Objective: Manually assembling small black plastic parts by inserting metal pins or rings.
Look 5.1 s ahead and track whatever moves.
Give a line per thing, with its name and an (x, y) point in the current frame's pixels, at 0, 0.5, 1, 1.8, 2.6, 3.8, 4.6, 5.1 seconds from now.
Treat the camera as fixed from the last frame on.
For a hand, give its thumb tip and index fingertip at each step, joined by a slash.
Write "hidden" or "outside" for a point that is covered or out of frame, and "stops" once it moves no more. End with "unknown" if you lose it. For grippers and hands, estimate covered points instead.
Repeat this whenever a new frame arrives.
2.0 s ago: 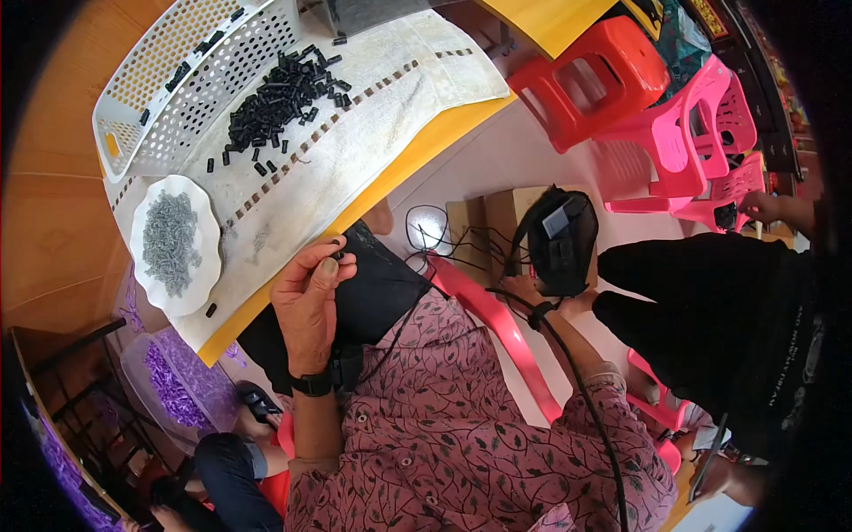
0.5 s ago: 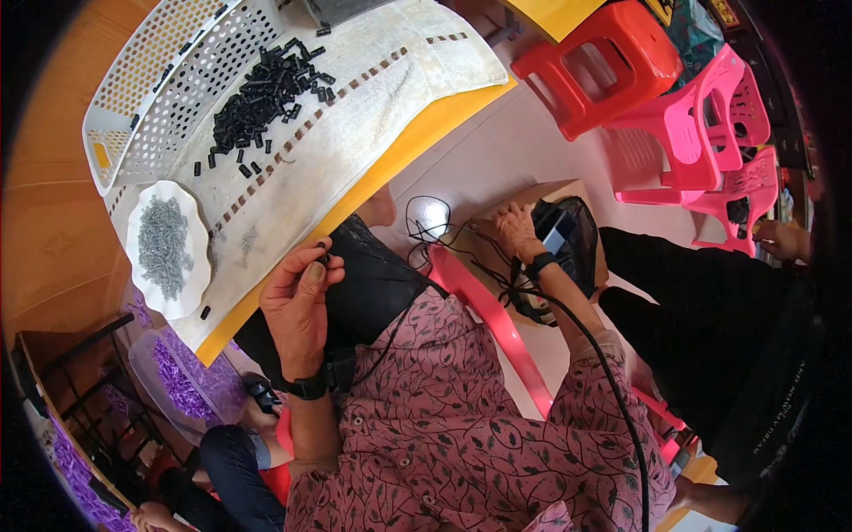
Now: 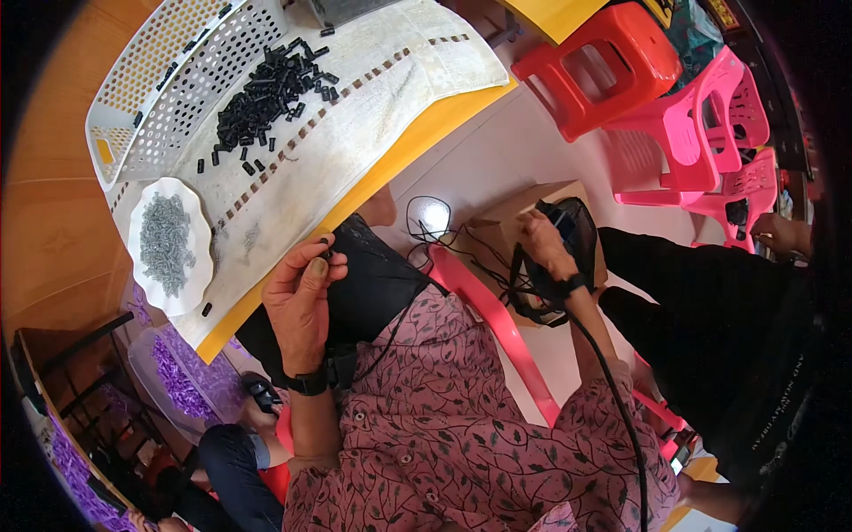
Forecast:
small black plastic housing: (326, 254) (324, 253) (329, 258) hidden (318, 310) (246, 359) (175, 459) (208, 383)
thin black cable: (463, 250) (463, 250) (463, 250) (492, 295) (403, 293) hidden (90, 458) (201, 323)
black mesh bag with device: (559, 253) (552, 277) stops
left hand: (318, 263)/(321, 244) (316, 261)/(318, 243) (320, 266)/(324, 247) (464, 295)/(475, 288) (327, 341)/(330, 331) (248, 371)/(246, 368) (178, 454)/(174, 445) (200, 383)/(201, 377)
right hand: (520, 236)/(518, 221) (541, 329)/(533, 301) (535, 275)/(520, 250) (220, 131)/(174, 8) unknown

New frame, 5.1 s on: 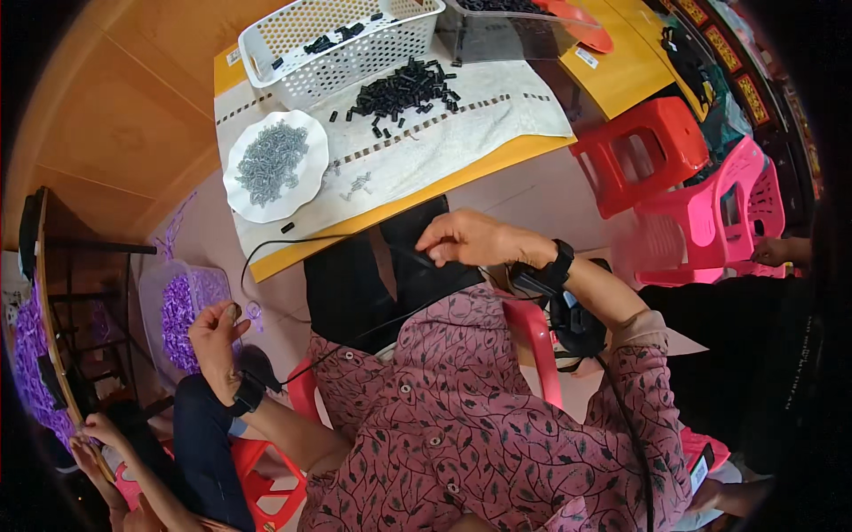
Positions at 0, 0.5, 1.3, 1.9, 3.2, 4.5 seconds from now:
small black plastic housing: (236, 311) (273, 288) (379, 229) (365, 212) (369, 205) (380, 211)
thin black cable: (266, 245) (337, 353) (393, 305) stops
left hand: (227, 308)/(230, 303) (298, 293)/(303, 283) (359, 231)/(373, 217) (356, 218)/(362, 202) (361, 212)/(364, 198) (364, 220)/(376, 204)
right hand: (436, 258)/(423, 251) (432, 329)/(391, 330) (434, 221)/(421, 210) (382, 213)/(371, 207) (386, 215)/(377, 198) (400, 216)/(396, 199)

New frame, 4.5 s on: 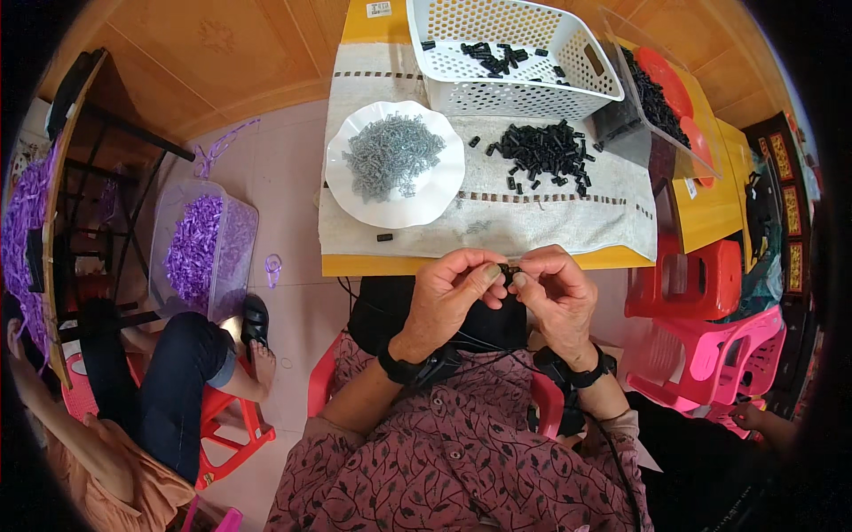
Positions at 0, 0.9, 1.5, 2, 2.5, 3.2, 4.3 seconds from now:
small black plastic housing: (506, 270) (508, 273) (462, 256) (463, 258) (465, 261) (473, 263) (472, 263)
small black plastic plunger: (515, 271) (521, 273) (511, 236) hidden hidden hidden hidden
left hand: (490, 271)/(501, 260) (492, 270)/(511, 264) (453, 261)/(459, 248) (457, 262)/(462, 253) (460, 265)/(465, 257) (466, 266)/(473, 256) (467, 267)/(472, 258)
right hand: (520, 281)/(525, 269) (526, 283)/(532, 271) (523, 240)/(522, 233) (504, 229)/(500, 217) (502, 233)/(503, 226) (518, 243)/(521, 238) (498, 251)/(502, 246)

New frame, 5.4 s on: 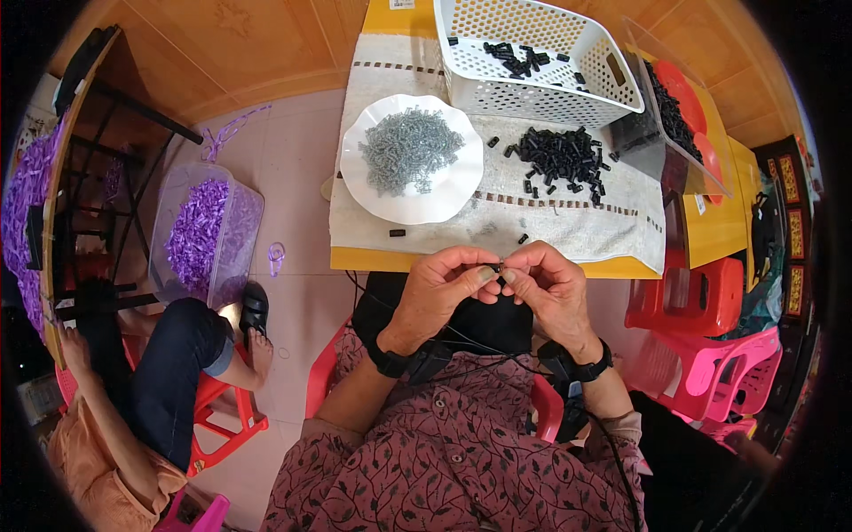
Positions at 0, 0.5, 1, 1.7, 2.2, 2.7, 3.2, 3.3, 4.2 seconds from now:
small black plastic housing: (497, 270) (503, 292) (504, 295) (499, 272) (501, 273) (503, 276) (506, 278) (508, 279) (513, 296)
small black plastic plunger: (523, 239) (523, 239) (523, 239) (529, 240) (525, 268) (520, 278) (515, 282) (515, 283) (518, 299)
left hand: (486, 272)/(496, 260) (494, 293)/(503, 285) (500, 297)/(508, 293) (487, 275)/(501, 266) (490, 276)/(504, 266) unknown
right hand: (511, 274)/(511, 266) (514, 297)/(520, 291) (532, 274)/(533, 269) (537, 249)/(535, 240) (534, 275)/(531, 264) (529, 285)/(528, 272) (522, 287)/(524, 280) (522, 288)/(524, 282) (527, 300)/(526, 297)

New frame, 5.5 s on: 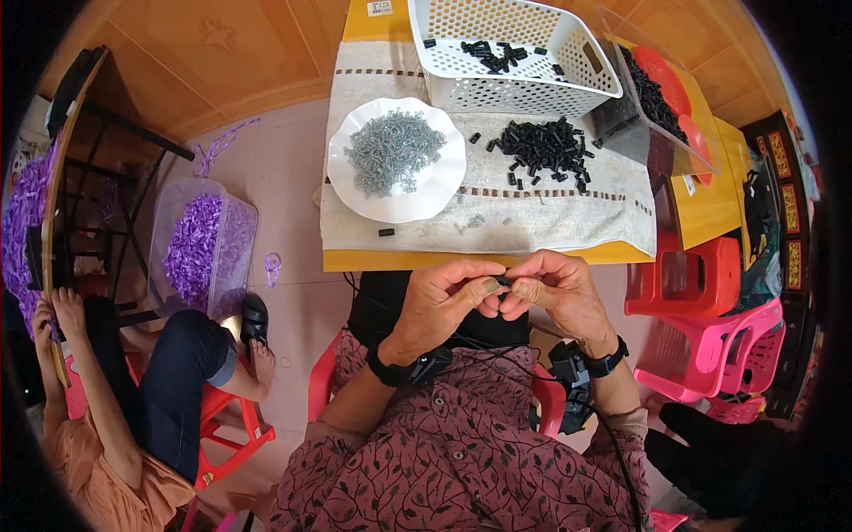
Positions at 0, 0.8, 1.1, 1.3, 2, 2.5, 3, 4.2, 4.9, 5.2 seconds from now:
small black plastic housing: (502, 282) (500, 270) (497, 264) hidden hidden hidden hidden hidden hidden hidden
small black plastic housing: hidden (541, 179) (541, 179) (541, 179) (541, 179) (535, 179) (531, 200) (467, 241) (455, 237) (434, 234)
left hand: (490, 282)/(500, 268) (489, 274)/(498, 261) (485, 267)/(493, 253) (477, 261)/(486, 248) (478, 262)/(487, 252) (481, 265)/(490, 258) (486, 262)/(493, 254) (463, 249)/(476, 234) (463, 249)/(469, 238) (448, 239)/(455, 229)
right hand: (521, 281)/(510, 280) (516, 269)/(507, 269) (512, 261)/(507, 263) (539, 188)/(537, 189) (546, 176)/(546, 178) (535, 186)/(540, 179) (533, 216)/(536, 207) (522, 226)/(523, 223) (490, 242)/(491, 237) (480, 230)/(478, 225)

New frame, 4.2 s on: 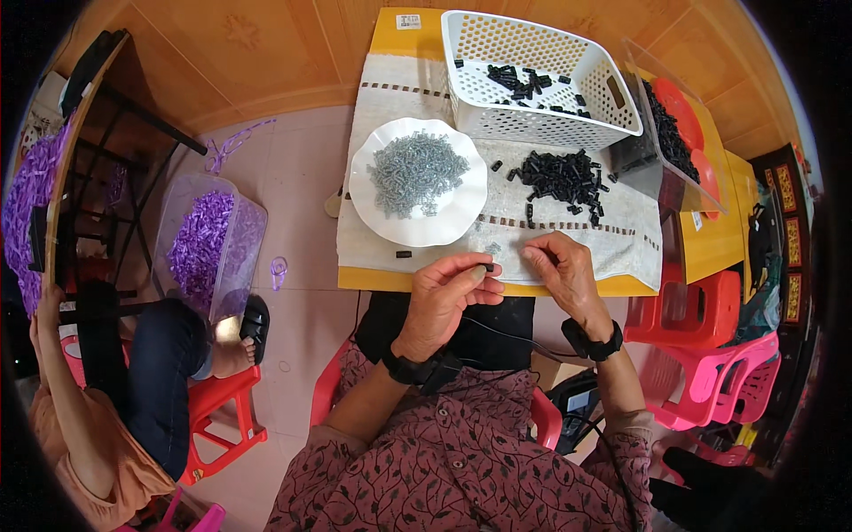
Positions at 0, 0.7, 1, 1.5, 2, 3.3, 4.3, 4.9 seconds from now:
small black plastic housing: (489, 267) (476, 262) (457, 258) (463, 259) (467, 261) (470, 266) (514, 293) (523, 322)
left hand: (476, 271)/(490, 257) (476, 271)/(482, 261) (463, 261)/(470, 251) (465, 264)/(473, 256) (470, 267)/(479, 255) (475, 277)/(486, 252) (504, 300)/(512, 281) (507, 323)/(518, 314)
right hand: (533, 252)/(533, 249) (502, 266)/(503, 261) (493, 253)/(492, 248) (492, 208)/(462, 191) (498, 202)/(491, 196) (503, 209)/(503, 205) (525, 294)/(528, 283) (523, 323)/(532, 315)

